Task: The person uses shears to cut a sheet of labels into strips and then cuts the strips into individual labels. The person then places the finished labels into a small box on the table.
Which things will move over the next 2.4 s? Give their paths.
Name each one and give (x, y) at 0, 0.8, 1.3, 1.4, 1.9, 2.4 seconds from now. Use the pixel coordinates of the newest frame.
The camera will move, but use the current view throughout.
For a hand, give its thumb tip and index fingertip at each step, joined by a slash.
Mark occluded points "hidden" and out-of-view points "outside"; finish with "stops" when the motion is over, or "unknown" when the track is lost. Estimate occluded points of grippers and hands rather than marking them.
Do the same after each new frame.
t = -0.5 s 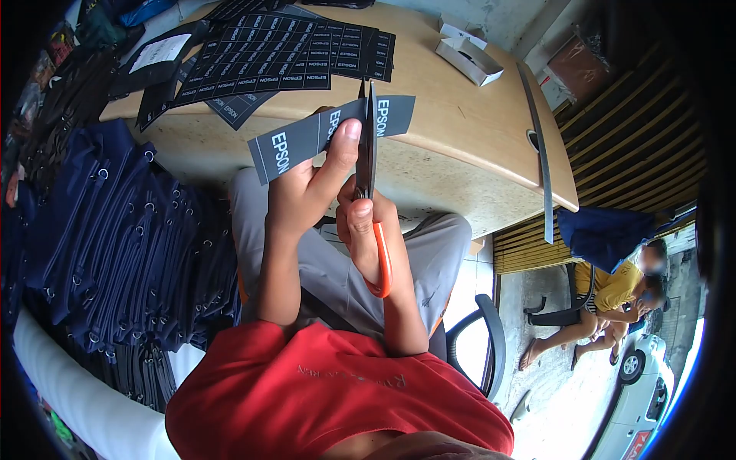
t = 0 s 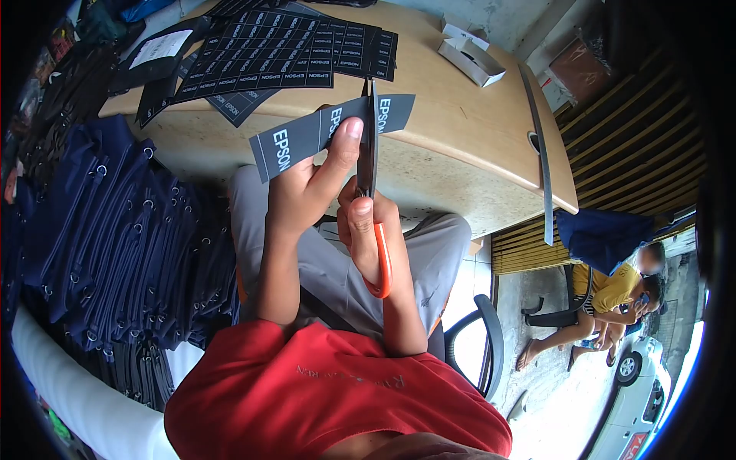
orange-handled shears: (369, 184) (375, 156) (369, 153) (367, 153) (385, 150) (457, 178)
black EPSON label strip: (307, 138) (343, 99) (339, 98) (337, 98) (333, 93) (364, 58)
single black EPSON label: (394, 113) (394, 107) (384, 104) stops
left hand: (356, 125)/(360, 131) (370, 102)/(369, 114) (367, 100)/(364, 115) (366, 101)/(363, 115) (361, 95)/(355, 111) (383, 87)/(346, 86)
right hand: (354, 195)/(341, 215) (376, 142)/(364, 183) (370, 140)/(358, 179) (366, 140)/(356, 180) (385, 137)/(370, 172) (468, 164)/(437, 185)

